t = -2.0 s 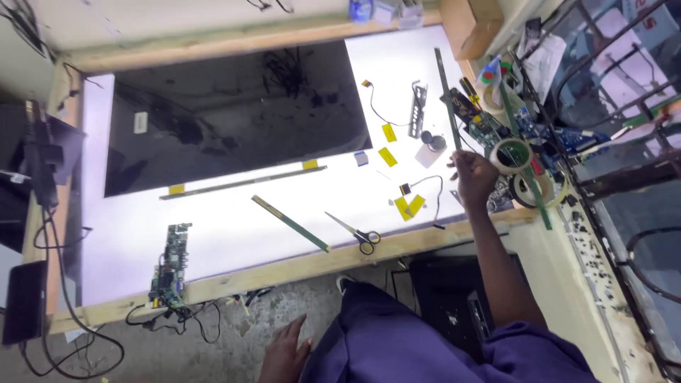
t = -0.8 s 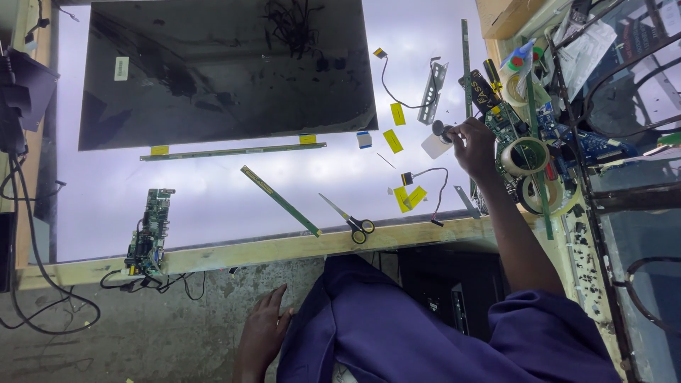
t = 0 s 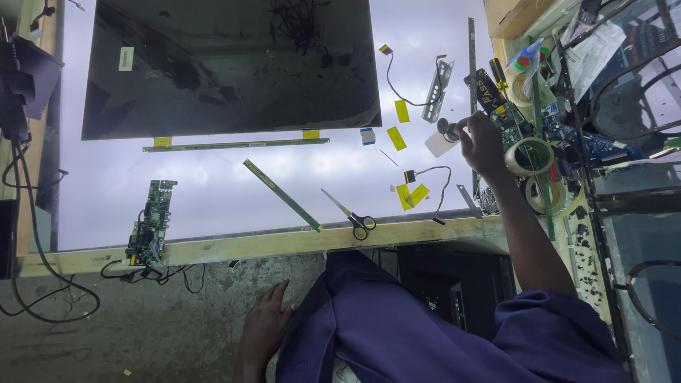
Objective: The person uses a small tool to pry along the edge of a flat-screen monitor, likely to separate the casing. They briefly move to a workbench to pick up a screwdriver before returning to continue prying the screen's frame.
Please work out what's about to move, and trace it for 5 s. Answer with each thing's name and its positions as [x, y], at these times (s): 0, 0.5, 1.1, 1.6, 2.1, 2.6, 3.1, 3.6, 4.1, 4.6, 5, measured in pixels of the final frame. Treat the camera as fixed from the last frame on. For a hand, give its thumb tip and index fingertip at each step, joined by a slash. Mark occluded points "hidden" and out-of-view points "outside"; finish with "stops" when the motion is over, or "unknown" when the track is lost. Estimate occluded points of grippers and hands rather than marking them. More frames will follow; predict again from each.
left hand: [294, 304]/[287, 279] [295, 302]/[288, 278] [275, 323]/[266, 300] outside outside outside outside outside outside outside outside
right hand: [458, 127]/[462, 127] [464, 120]/[465, 121] [455, 119]/[454, 113] [123, 337]/[123, 336] outside outside outside outside outside outside outside

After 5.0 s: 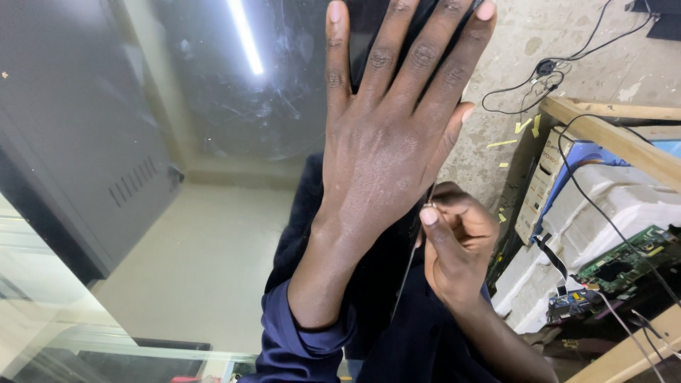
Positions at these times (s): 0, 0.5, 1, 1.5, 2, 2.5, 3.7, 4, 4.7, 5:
small white cleaning wad: [428, 206] [431, 191] hidden hidden hidden hidden hidden hidden [448, 190] [441, 190]
right hand: [424, 213]/[428, 219] [426, 205]/[429, 209] [425, 214]/[426, 221] [432, 195]/[433, 202] [431, 190]/[431, 201] [427, 206]/[428, 218] [418, 233]/[420, 239] [420, 230]/[422, 243] [449, 190]/[443, 185] [440, 202]/[441, 177]

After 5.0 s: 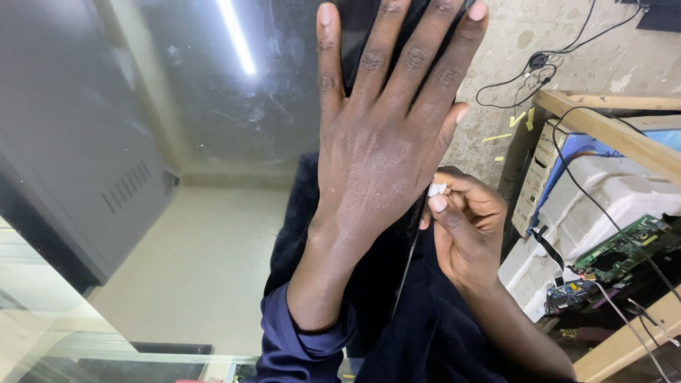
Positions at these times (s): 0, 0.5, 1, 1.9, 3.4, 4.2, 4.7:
right hand: [435, 202]/[436, 177] [439, 204]/[439, 193] [431, 203]/[436, 195] [415, 211]/[423, 220] [423, 196]/[430, 201] [419, 212]/[426, 219] [418, 214]/[427, 221]

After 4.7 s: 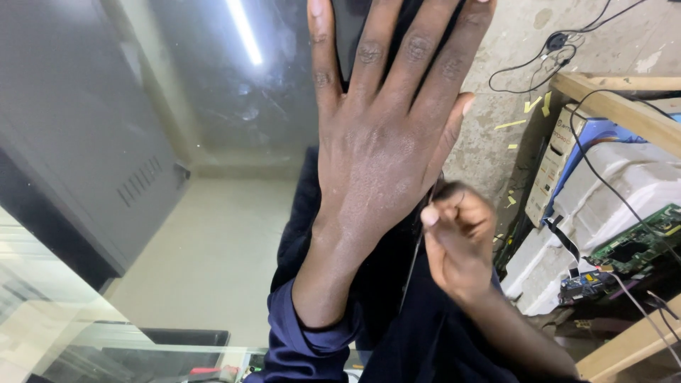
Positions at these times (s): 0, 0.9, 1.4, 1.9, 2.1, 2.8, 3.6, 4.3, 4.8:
small white cleaning wad: hidden [433, 198] hidden hidden hidden [442, 168] [433, 189] [442, 171] [439, 178]
right hand: [426, 209]/[435, 217] [428, 205]/[436, 213] [425, 207]/[435, 218] [425, 209]/[434, 216] [432, 186]/[440, 191] [437, 173]/[440, 182] [428, 195]/[432, 203] [435, 181]/[436, 185] [431, 183]/[437, 185]

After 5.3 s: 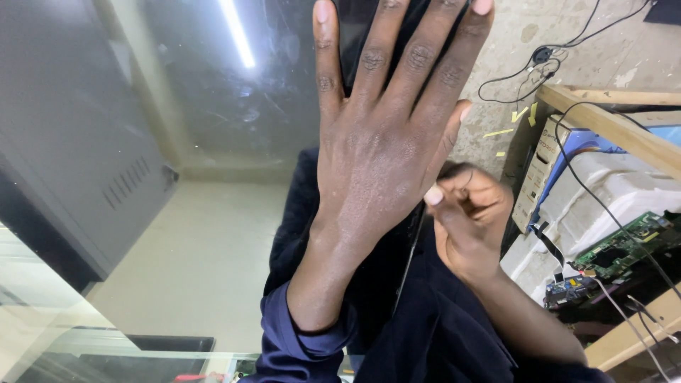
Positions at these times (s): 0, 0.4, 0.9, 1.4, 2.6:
small white cleaning wad: [435, 188] [439, 183] [422, 226] [430, 205] [425, 217]
left hand: [461, 84]/[482, 4] [466, 84]/[484, 11] [470, 73]/[478, 14] [468, 76]/[476, 17] [465, 81]/[477, 15]
right hand: [429, 191]/[436, 195] [430, 194]/[435, 200] [418, 227]/[423, 229] [424, 212]/[431, 218] [422, 216]/[427, 222]

